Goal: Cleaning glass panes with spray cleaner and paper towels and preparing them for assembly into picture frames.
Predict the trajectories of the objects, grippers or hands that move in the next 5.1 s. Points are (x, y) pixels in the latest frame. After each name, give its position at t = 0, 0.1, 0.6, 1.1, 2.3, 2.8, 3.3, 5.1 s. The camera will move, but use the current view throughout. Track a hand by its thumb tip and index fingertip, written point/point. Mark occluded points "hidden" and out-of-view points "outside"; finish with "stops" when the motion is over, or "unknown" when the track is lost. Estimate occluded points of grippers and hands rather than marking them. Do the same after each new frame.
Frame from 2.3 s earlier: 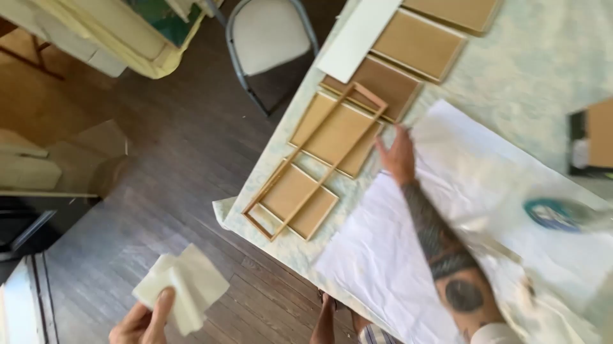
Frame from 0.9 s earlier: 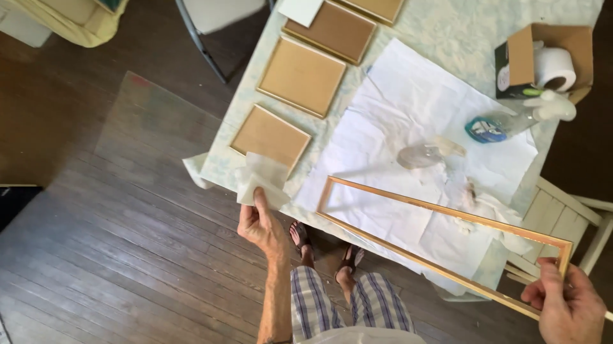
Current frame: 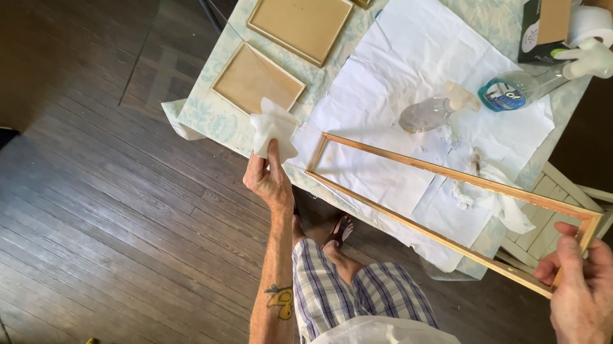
long narrow wooden frame: (450, 212) (450, 213) (450, 213) (453, 214) (436, 191) (440, 216) (403, 211) (380, 190)
long glass pane: (268, 129) (268, 128) (283, 127) (325, 137) (425, 191) (435, 217) (405, 213) (381, 190)
white paper towel: (274, 129) (275, 128) (283, 131) (300, 148) (269, 196) (286, 207) (294, 194) (302, 5)
left hand: (272, 145)/(269, 139) (273, 144)/(268, 137) (283, 146)/(279, 141) (302, 155)/(296, 148) (259, 209)/(256, 203) (279, 180)/(286, 186) (303, 172)/(296, 163) outside
right hand: (569, 239)/(556, 225) (571, 238)/(556, 225) (575, 239)/(560, 226) (588, 249)/(568, 215) (547, 205)/(583, 132) (565, 240)/(600, 210) (517, 244)/(519, 234) unknown

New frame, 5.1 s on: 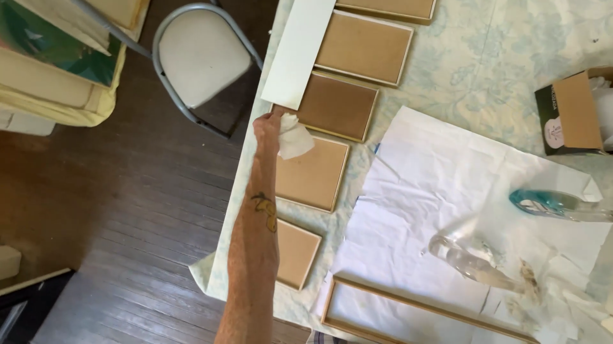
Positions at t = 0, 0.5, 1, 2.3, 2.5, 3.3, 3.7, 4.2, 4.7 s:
white paper towel: (294, 139) (294, 118) (143, 323) outside outside outside outside outside (367, 323)
long backing board, white and tan: (299, 50) (299, 30) (225, 125) outside outside outside (426, 342) outside outside
left hand: (285, 111)/(280, 116) (292, 82)/(286, 86) (152, 277)/(137, 295) outside/(321, 330) outside/(319, 325) (327, 338)/(312, 306) (327, 341)/(314, 306) outside (368, 327)/(348, 293)

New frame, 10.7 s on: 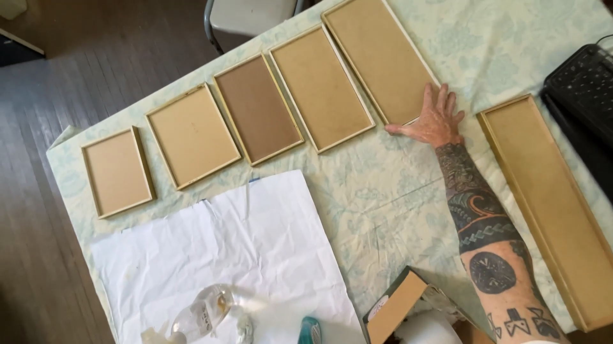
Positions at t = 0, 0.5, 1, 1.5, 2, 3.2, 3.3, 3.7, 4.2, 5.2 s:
white paper towel: hidden (379, 266) (387, 259) (415, 250) (406, 240) (338, 249) (339, 249) (358, 249) (386, 252) (448, 264)
gold picture frame: (381, 59) (403, 92) (423, 150) (448, 144) (435, 139) (439, 139) (443, 141) (492, 161) (489, 166) (491, 169)
shorter backing board, white and tan: (381, 59) (415, 91) (444, 148) (470, 142) (471, 139) (391, 154) (390, 154) (408, 154) (446, 154) (446, 154)
shorter glass pane: hidden hidden hidden hidden hidden (435, 140) (439, 142) (486, 163) (483, 166) (477, 168)
right hand: (384, 129)/(430, 83) (398, 169)/(445, 123) (452, 209)/(480, 194) (495, 211)/(495, 201) (434, 231)/(448, 207) (436, 211)/(447, 201) (448, 207)/(454, 201) (497, 229)/(503, 223) (492, 235)/(502, 231) (482, 244)/(494, 243)

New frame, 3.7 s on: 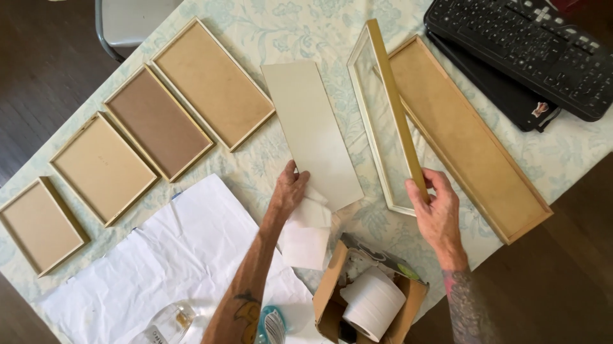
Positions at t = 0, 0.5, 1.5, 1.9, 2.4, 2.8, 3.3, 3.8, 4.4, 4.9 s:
white paper towel: (306, 232) (327, 229) (371, 228) (373, 223) (376, 215) (373, 221) (385, 271) (405, 308) (385, 287) (366, 259)
gold picture frame: (388, 119) (386, 124) (386, 127) (385, 127) (384, 130) (423, 118) outside outside (571, 140) (401, 115)
shorter backing board, white and tan: (312, 134) (328, 132) stops
shorter glass pane: (383, 122) (382, 126) (375, 130) (360, 131) (345, 137) (340, 143) (323, 161) (304, 153) (326, 167) (330, 156)
left hand: (302, 176)/(300, 170) (326, 166)/(304, 150) (394, 180)/(375, 163) (388, 170)/(361, 157) (367, 170)/(366, 173) (360, 174)/(363, 182) (368, 208)/(373, 200) (377, 242)/(378, 222) (362, 223)/(367, 216) (355, 197)/(361, 192)
right hand: (405, 183)/(413, 175) (403, 190)/(414, 183) (393, 202)/(407, 196) (393, 202)/(405, 196) (392, 206)/(397, 194) (398, 213)/(407, 197) (460, 285)/(488, 279) (445, 309)/(460, 292) (432, 293)/(441, 274) (385, 243)/(393, 229)

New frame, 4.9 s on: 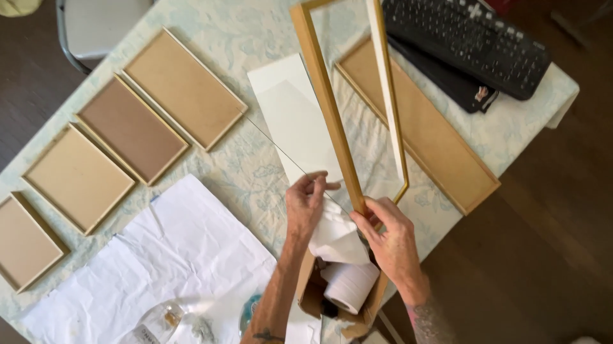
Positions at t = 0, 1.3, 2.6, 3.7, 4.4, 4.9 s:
white paper towel: (337, 234) (337, 270) (329, 266) (240, 315) outside outside
gold picture frame: (354, 100) (540, 177) (500, 173) (477, 156) (391, 184) outside
shorter glass pane: (297, 143) (244, 180) (236, 174) (118, 209) outside hidden
left hand: (322, 179)/(328, 175) (290, 229)/(295, 217) (273, 219)/(279, 208) (177, 260)/(185, 242) outside unknown
right hand: (350, 215)/(356, 202) (422, 245)/(431, 234) (421, 229)/(421, 212) (396, 196)/(402, 188) (322, 180)/(318, 177) outside

